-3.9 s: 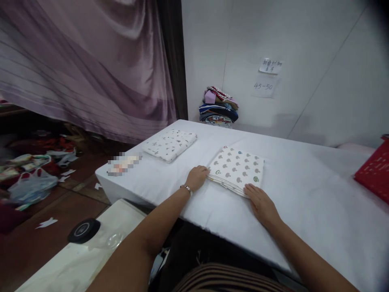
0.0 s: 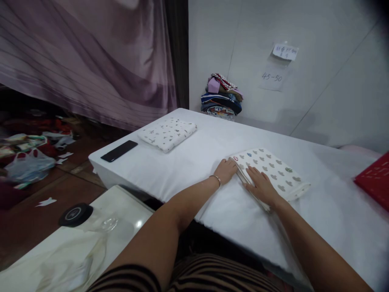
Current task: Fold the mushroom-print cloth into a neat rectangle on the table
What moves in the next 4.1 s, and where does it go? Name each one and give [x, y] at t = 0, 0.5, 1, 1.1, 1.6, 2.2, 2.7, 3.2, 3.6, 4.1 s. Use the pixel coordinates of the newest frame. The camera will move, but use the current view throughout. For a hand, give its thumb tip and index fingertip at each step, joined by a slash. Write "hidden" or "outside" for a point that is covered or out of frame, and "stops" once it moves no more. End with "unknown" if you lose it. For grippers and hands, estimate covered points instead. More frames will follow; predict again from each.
left hand: [234, 169]/[236, 170] [233, 168]/[237, 168] [229, 165]/[230, 167] [229, 164]/[230, 165] [233, 164]/[231, 155] [232, 161]/[231, 155] [228, 158]/[231, 158] [239, 155]/[243, 150] [241, 162]/[246, 158] [272, 193]/[274, 185]
right hand: [245, 183]/[245, 170] [245, 183]/[245, 170] [245, 183]/[246, 169] [245, 183]/[246, 170] [245, 183]/[245, 169] [245, 183]/[244, 169] [243, 184]/[243, 168] [241, 183]/[243, 166] [247, 176]/[245, 166] [311, 189]/[309, 187]

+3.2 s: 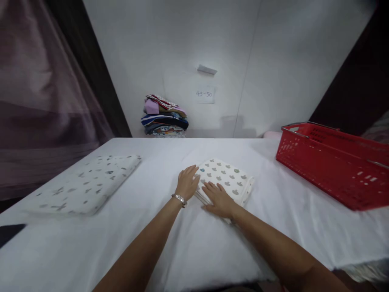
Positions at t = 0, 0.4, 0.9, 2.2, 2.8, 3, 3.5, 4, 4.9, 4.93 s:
left hand: [195, 178]/[197, 170] [200, 183]/[203, 177] [233, 206]/[232, 196] [240, 221]/[238, 203] [236, 217]/[238, 205] [236, 216]/[238, 205] [236, 213]/[237, 204] [235, 215]/[238, 204] [241, 227]/[242, 209] [241, 227]/[242, 208]
right hand: [204, 209]/[202, 188] [207, 200]/[203, 188] [258, 184]/[256, 182] [256, 183]/[253, 182] [246, 186]/[253, 177] [247, 187]/[255, 180] [247, 194]/[248, 193] [243, 195]/[245, 196] [246, 182]/[247, 186] [246, 182]/[247, 186]

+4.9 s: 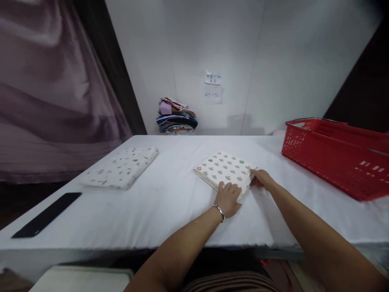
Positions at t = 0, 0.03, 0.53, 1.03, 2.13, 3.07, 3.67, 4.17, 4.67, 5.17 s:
folded white mushroom-print cloth: [224, 171] [225, 172] [228, 174] [226, 174] [224, 173] [224, 176] [217, 184] [219, 184] stops
left hand: [242, 203]/[243, 189] [243, 204]/[244, 189] [203, 168]/[200, 165] [207, 188]/[204, 181] [211, 178]/[211, 171] [206, 166]/[200, 160] [191, 174]/[188, 170] [191, 173]/[192, 171] stops
right hand: [249, 170]/[250, 174] [249, 170]/[250, 174] [247, 171]/[251, 171] [243, 162]/[244, 156] [234, 184]/[231, 176] [240, 170]/[244, 164] [223, 170]/[221, 159] [220, 177]/[219, 170] [215, 163]/[216, 158] [216, 162]/[217, 157]

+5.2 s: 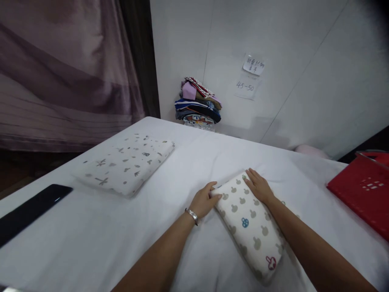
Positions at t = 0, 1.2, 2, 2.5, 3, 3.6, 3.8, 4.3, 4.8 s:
folded white mushroom-print cloth: [252, 221] [258, 216] [261, 215] [250, 210] [254, 210] [255, 207] [256, 207] [255, 206] [253, 203]
left hand: [221, 196]/[218, 184] [220, 190]/[217, 191] [236, 213]/[237, 192] [235, 213]/[236, 194] [237, 212]/[238, 197] [269, 252]/[268, 235] [268, 252]/[268, 235] [267, 256]/[272, 235] [267, 258]/[273, 237]
right hand: [246, 180]/[246, 172] [229, 213]/[225, 192] [228, 215]/[224, 193] [270, 206]/[268, 192] [304, 215]/[298, 207] [293, 216]/[289, 208] [295, 218]/[289, 210] [296, 219]/[288, 208] [293, 216]/[288, 208]

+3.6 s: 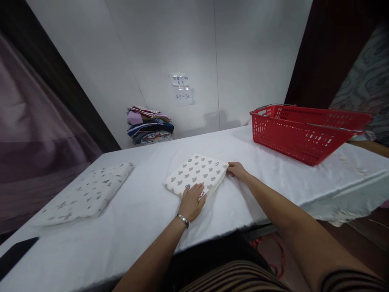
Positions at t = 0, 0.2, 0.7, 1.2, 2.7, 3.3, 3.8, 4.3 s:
folded white mushroom-print cloth: [196, 176] [197, 176] [196, 175] [196, 175] [200, 181] [211, 176] stops
left hand: [204, 196]/[205, 187] [204, 196]/[205, 187] [206, 199]/[207, 186] [206, 200]/[208, 187] [176, 177]/[175, 174] [194, 190]/[192, 190] [195, 192]/[193, 194] [192, 183]/[191, 186]
right hand: [226, 169]/[224, 167] [226, 170]/[223, 167] [226, 170]/[222, 166] [227, 170]/[224, 167] [219, 167]/[221, 161] [211, 155]/[207, 149] [201, 176]/[200, 171] [194, 170]/[195, 164]

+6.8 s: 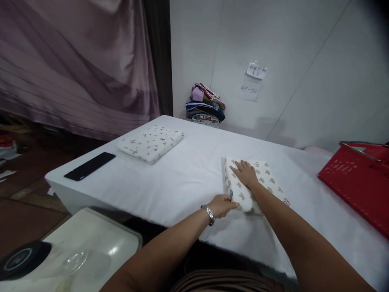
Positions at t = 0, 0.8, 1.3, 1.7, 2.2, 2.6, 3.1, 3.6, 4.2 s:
left hand: [241, 203]/[234, 206] [230, 195]/[227, 198] [244, 199]/[241, 187] [252, 185]/[245, 174] [248, 185]/[241, 175] [247, 185]/[240, 175] [244, 170]/[236, 162] [239, 170]/[232, 161] [239, 170]/[232, 162]
right hand: [234, 169]/[236, 162] [233, 168]/[235, 162] [259, 166]/[257, 162] [283, 195]/[281, 190] [281, 202]/[281, 191] [283, 202]/[281, 191] [285, 202]/[282, 191] [272, 185]/[271, 174] [252, 169]/[256, 163]

